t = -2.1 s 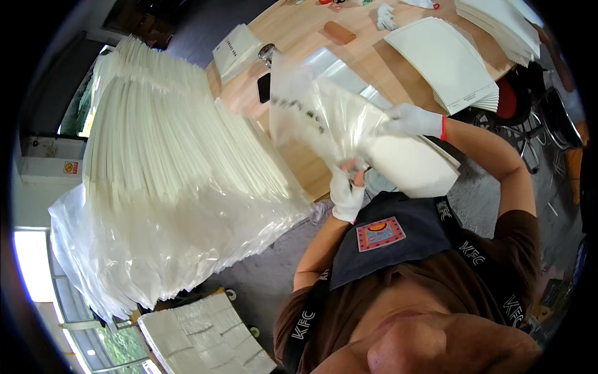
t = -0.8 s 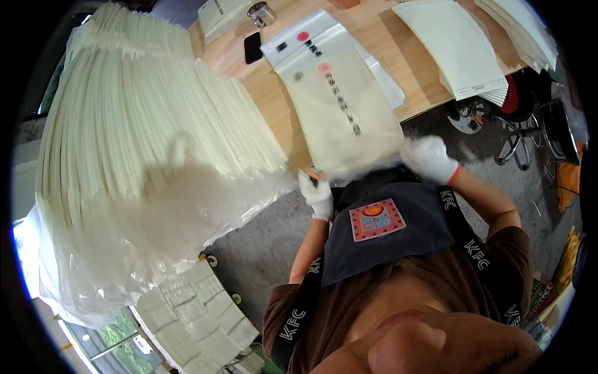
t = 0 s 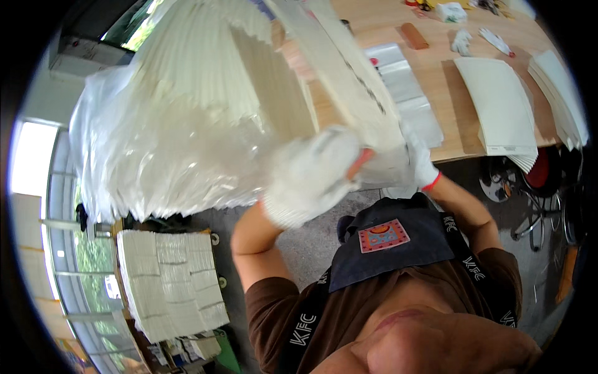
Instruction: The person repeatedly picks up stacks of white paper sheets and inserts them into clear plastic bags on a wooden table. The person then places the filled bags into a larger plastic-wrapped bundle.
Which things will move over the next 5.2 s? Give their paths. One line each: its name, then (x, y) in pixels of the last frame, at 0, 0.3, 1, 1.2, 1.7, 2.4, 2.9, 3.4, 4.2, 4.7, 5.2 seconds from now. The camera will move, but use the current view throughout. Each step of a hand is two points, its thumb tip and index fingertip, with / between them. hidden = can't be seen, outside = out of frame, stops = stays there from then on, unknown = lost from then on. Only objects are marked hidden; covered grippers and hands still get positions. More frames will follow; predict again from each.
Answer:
clear printed plastic bag: (350, 79) (96, 82) hidden hidden hidden hidden hidden hidden hidden hidden hidden
stack of white paper sheets: (348, 75) (90, 74) hidden hidden hidden hidden hidden hidden hidden hidden hidden
clear printed plastic bag: (406, 93) (406, 93) (406, 93) (388, 101) (390, 86) (424, 107) (425, 101) (411, 101) (380, 118) (383, 99) (385, 129)
stack of white paper sheets: (498, 101) (498, 101) (498, 101) (498, 101) (498, 101) (498, 101) (508, 108) (468, 145) (433, 149) (400, 119) (387, 135)
left hand: (359, 176)/(352, 151) (30, 193)/(47, 181) (371, 171)/(367, 167) (401, 141)/(398, 138) (400, 115)/(398, 112) (444, 155)/(448, 153) (452, 130)/(454, 126) (434, 136)/(437, 129) (414, 174)/(422, 158) (423, 133)/(430, 124) (355, 181)/(351, 182)
right hand: (403, 126)/(387, 122) (186, 5)/(200, 27) (430, 120)/(424, 129) (440, 156)/(434, 163) (404, 122)/(402, 127) (412, 143)/(407, 129) (492, 150)/(491, 140) (479, 158)/(473, 150) (438, 157)/(438, 151) (403, 138)/(407, 126) (436, 182)/(439, 178)

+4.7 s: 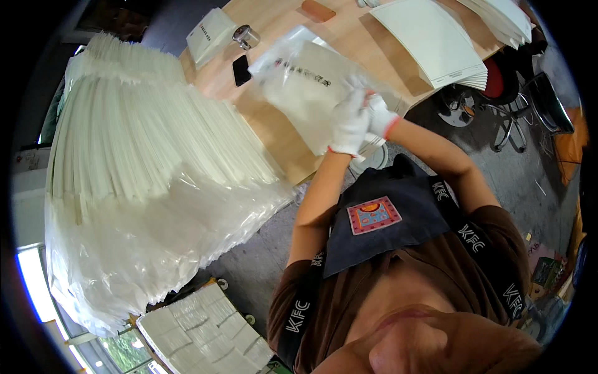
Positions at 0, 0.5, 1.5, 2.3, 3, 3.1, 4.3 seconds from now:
clear printed plastic bag: (308, 89) (326, 118) (317, 111) (64, 140) hidden hidden hidden
stack of white paper sheets: (336, 101) (333, 123) (316, 106) (63, 132) hidden hidden hidden
clear printed plastic bag: (290, 47) (290, 47) (290, 47) (290, 47) (316, 89) (322, 84) (328, 71)
left hand: (366, 102)/(369, 90) (321, 178)/(318, 180) (327, 136)/(321, 135) (94, 295)/(87, 288) (349, 116)/(340, 114) (346, 113)/(343, 115) (361, 93)/(360, 89)
right hand: (349, 114)/(347, 101) (400, 141)/(402, 136) (375, 131)/(365, 133) (54, 151)/(72, 160) (385, 138)/(386, 149) (384, 134)/(384, 145) (434, 91)/(432, 79)

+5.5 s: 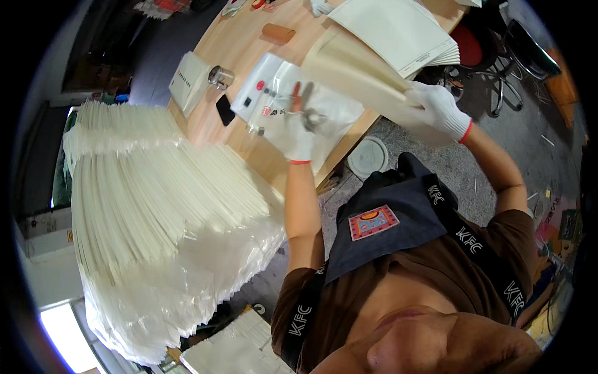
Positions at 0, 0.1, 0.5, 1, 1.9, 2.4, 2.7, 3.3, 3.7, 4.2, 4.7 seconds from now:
clear printed plastic bag: (285, 112) (290, 107) (299, 107) (301, 118) (328, 129) (250, 123) (56, 256) hidden hidden hidden hidden
stack of white paper sheets: (374, 82) (351, 103) (346, 119) (318, 126) (325, 122) (243, 120) (47, 251) hidden hidden hidden hidden
clear printed plastic bag: (276, 93) (276, 93) (276, 93) (276, 93) (276, 93) (276, 93) (276, 93) (276, 93) (299, 110) (307, 106) (321, 85)
left hand: (302, 101)/(300, 84) (266, 104)/(268, 85) (346, 154)/(349, 143) (349, 141)/(346, 132) (331, 202)/(329, 204) (235, 216)/(220, 207) (78, 358)/(73, 346) (315, 223)/(318, 221) (337, 125)/(333, 124) (282, 98)/(286, 99) (335, 95)/(334, 92)
right hand: (405, 114)/(409, 105) (397, 117)/(401, 108) (345, 103)/(346, 101) (359, 138)/(351, 122) (414, 145)/(420, 145) (312, 117)/(298, 122) (72, 157)/(93, 160) (299, 120)/(310, 133) (370, 137)/(372, 146) (332, 107)/(343, 106) (327, 112)/(319, 107)

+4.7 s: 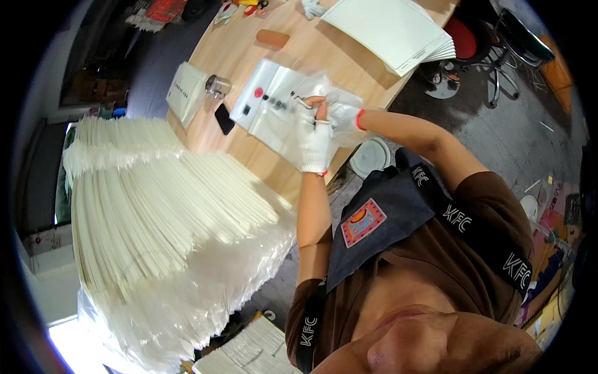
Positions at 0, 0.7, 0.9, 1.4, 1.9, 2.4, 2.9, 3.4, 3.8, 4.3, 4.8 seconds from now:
clear printed plastic bag: (304, 105) (313, 98) (305, 109) (315, 161) (284, 182) (286, 125) (311, 138) (316, 150) (324, 140) (170, 247) (94, 256)
stack of white paper sheets: (385, 30) (389, 47) (384, 82) (383, 86) (336, 146) (319, 122) (329, 145) (320, 148) (320, 131) (155, 226) (92, 226)
left hand: (326, 105)/(324, 102) (360, 81)/(363, 78) (357, 100)/(355, 90) (348, 113)/(340, 96) (362, 155)/(369, 139) (376, 127)/(383, 114) (330, 174)/(328, 168) (332, 204)/(329, 202) (327, 202)/(329, 197) (156, 350)/(131, 334) (186, 348)/(178, 352)
right hand: (320, 122)/(311, 116) (401, 97)/(394, 87) (405, 93)/(406, 82) (398, 104)/(403, 102) (377, 133)/(374, 126) (323, 125)/(315, 113) (373, 117)/(361, 100) (403, 147)/(405, 147) (384, 125)/(389, 127) (241, 140)/(227, 142) (98, 199)/(117, 201)

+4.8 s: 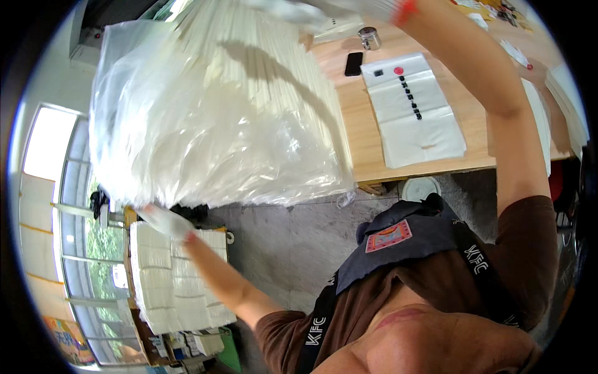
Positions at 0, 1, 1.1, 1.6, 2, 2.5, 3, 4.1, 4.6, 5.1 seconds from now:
clear printed plastic bag: (413, 110) (416, 111) (407, 116) (418, 101) (409, 109) (410, 121) (404, 133) (416, 101) (391, 123) (402, 114)
stack of white paper sheets: (535, 122) (535, 122) (535, 122) (535, 122) (533, 124) (527, 150) (523, 148) (446, 141) (422, 136) (406, 143)
left hand: (148, 203)/(137, 201) (418, 126)/(414, 128) (397, 99)/(395, 93) (434, 112)/(434, 106) (444, 125)/(445, 124) (457, 148)/(460, 140) (445, 141)/(446, 127) (440, 146)/(449, 141) (430, 161)/(435, 148) (368, 150)/(361, 153)
right hand: (238, 1)/(252, 18) (424, 134)/(418, 139) (424, 137)/(427, 135) (415, 121)/(415, 118) (499, 161)/(501, 148) (486, 179)/(491, 169) (488, 168)/(488, 169) (445, 154)/(446, 146) (448, 140)/(451, 122) (450, 154)/(452, 149)

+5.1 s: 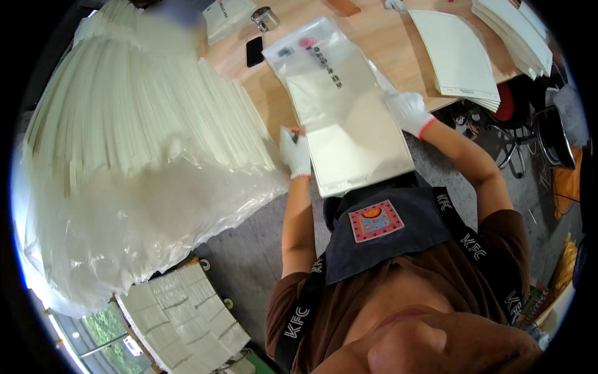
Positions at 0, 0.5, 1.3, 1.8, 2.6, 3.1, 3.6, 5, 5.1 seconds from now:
clear printed plastic bag: (332, 82) (355, 139) (334, 96) hidden hidden hidden hidden hidden hidden
stack of white paper sheets: (350, 126) (355, 132) (335, 91) hidden hidden hidden hidden hidden hidden
clear printed plastic bag: (387, 53) (387, 53) (387, 53) (387, 53) (387, 53) (358, 74) (376, 60) (387, 90) (382, 83)
stack of white paper sheets: (453, 54) (453, 54) (453, 54) (453, 54) (453, 54) (453, 54) (453, 54) (419, 108) (421, 107)
left hand: (305, 129)/(298, 134) (335, 213)/(330, 216) (352, 124)/(342, 128) unknown
right hand: (394, 107)/(394, 102) (420, 196)/(425, 194) (386, 129)/(375, 129) unknown

